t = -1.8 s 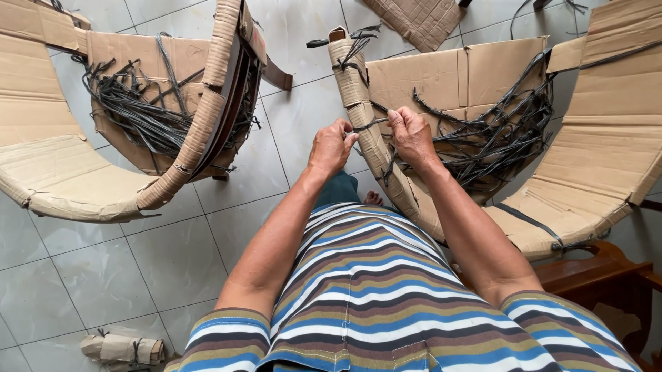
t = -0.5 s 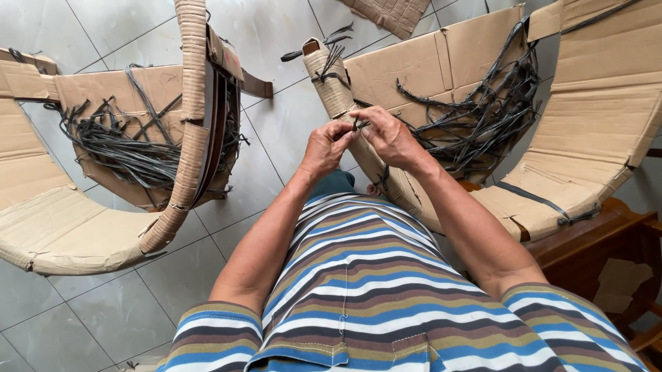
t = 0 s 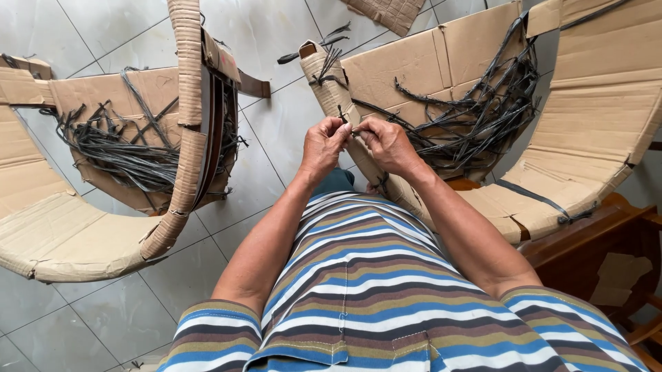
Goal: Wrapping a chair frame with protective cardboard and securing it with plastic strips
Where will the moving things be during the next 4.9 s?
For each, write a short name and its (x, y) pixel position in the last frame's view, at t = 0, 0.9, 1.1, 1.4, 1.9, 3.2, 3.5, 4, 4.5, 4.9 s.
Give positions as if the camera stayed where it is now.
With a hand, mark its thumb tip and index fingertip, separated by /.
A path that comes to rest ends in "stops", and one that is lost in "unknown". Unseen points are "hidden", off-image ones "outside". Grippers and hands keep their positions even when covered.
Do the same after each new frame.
left hand: (350, 124)/(350, 128) (348, 120)/(350, 128) (344, 117)/(349, 127) (352, 133)/(345, 123) (348, 139)/(343, 122) (342, 133)/(338, 138) (342, 137)/(345, 147) (346, 140)/(348, 142) (343, 142)/(346, 144) (340, 145)/(343, 146)

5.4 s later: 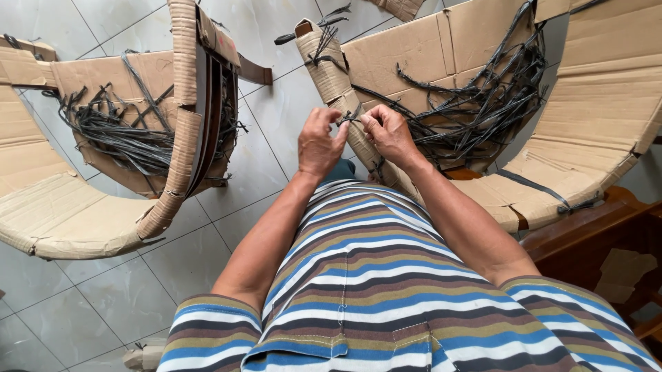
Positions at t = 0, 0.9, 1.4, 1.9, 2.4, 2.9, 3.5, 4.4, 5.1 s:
left hand: (344, 122)/(340, 114) (329, 143)/(322, 125) (312, 223)/(308, 220) (323, 230)/(320, 228) (335, 218)/(333, 213) (313, 231)/(311, 228) (396, 160)/(372, 159) (378, 153)/(357, 155) (382, 152)/(362, 154)
right hand: (362, 115)/(364, 122) (414, 118)/(428, 100) (391, 200)/(401, 171) (415, 228)/(422, 193) (414, 227)/(421, 199) (408, 220)/(420, 194) (404, 225)/(419, 191) (464, 172)/(459, 176) (472, 138)/(469, 132)

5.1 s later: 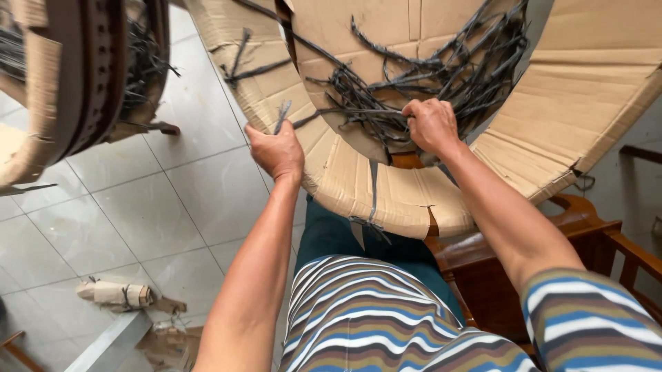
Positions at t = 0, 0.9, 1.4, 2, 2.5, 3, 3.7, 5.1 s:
black plastic strip: (372, 112) (347, 243) (359, 245) (467, 239) (474, 230) (368, 234) (371, 124) (337, 170)
left hand: (283, 124)/(259, 122) (320, 203)/(330, 210) (258, 167)/(273, 179) (299, 182)/(316, 194) (305, 209)/(311, 210) (336, 211)/(334, 220) (310, 175)/(312, 176) (261, 227)/(265, 232)
right hand: (409, 122)/(408, 114) (330, 270)/(328, 256) (440, 276)/(431, 275) (610, 255)/(595, 263) (642, 234)/(636, 230) (396, 253)/(382, 244) (385, 139)/(383, 137) (417, 143)/(419, 155)

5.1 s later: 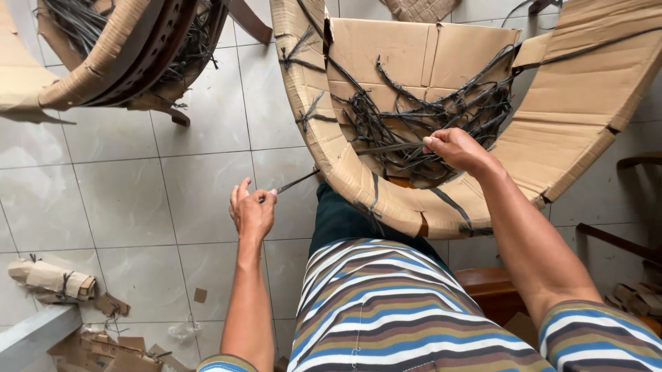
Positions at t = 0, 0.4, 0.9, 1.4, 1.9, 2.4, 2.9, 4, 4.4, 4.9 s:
black plastic strip: (357, 154) (373, 171) (333, 184) (322, 164) (333, 166) (321, 167) (309, 153) (326, 172) (333, 171) (332, 160)
left hand: (275, 193)/(276, 201) (329, 200)/(333, 208) (341, 186)/(342, 177) (327, 171)/(327, 180) (326, 165)/(326, 168) (320, 156)/(322, 168) (313, 145)/(320, 165) (310, 185)/(304, 191) (305, 174)/(312, 179) (333, 166)/(336, 164)
right hand: (429, 142)/(428, 155) (407, 175)/(405, 183) (327, 192)/(335, 197) (331, 165)/(329, 161) (346, 161)/(345, 164) (325, 175)/(324, 152) (315, 177)/(314, 172) (343, 164)/(345, 165) (352, 165)/(355, 170) (336, 152)/(331, 151)

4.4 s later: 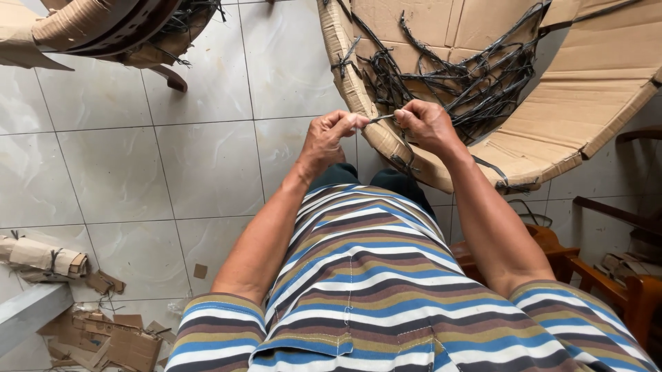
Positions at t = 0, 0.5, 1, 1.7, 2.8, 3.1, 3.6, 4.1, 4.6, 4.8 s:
black plastic strip: (379, 119) (380, 106) (373, 113) (369, 105) (365, 113) (369, 113) stops
left hand: (356, 117)/(362, 124) (378, 114)/(380, 112) (370, 106)/(369, 107) (364, 116)/(355, 98) (363, 125)/(362, 118) (362, 124)/(359, 124) (340, 139)/(337, 140) (366, 141)/(362, 149) (402, 148)/(385, 155) (404, 148)/(390, 155)
right hand: (396, 114)/(397, 121) (393, 91)/(385, 92) (383, 104)/(381, 106) (369, 111)/(372, 109) (368, 116)/(367, 120) (369, 113)/(373, 115) (416, 125)/(416, 124) (454, 164)/(448, 158) (527, 179)/(516, 169) (524, 176)/(514, 164)

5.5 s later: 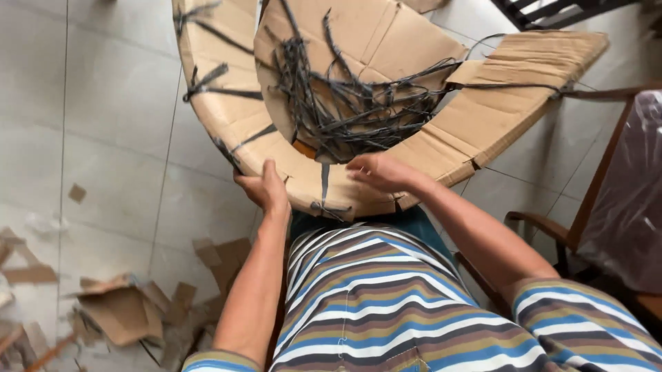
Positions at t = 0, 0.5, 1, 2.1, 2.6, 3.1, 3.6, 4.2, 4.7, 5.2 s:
black plastic strip: hidden (343, 121) (350, 128) (352, 188) (365, 197) (374, 187) (393, 218) (370, 241) stops
left hand: (271, 165)/(240, 166) (263, 163)/(243, 169) (263, 163)/(243, 167) (268, 169)/(237, 169) (358, 212)/(351, 226) (228, 203)/(233, 220) (357, 253)/(356, 256) (345, 228)/(343, 250) (328, 240)/(326, 255) (320, 236)/(321, 258)
right hand: (352, 177)/(349, 171) (350, 126)/(350, 123) (356, 129)/(353, 127) (365, 189)/(352, 185) (390, 193)/(381, 183) (517, 170)/(521, 164) (421, 227)/(427, 200) (399, 239)/(393, 242) (398, 234)/(395, 239) (414, 235)/(409, 240)

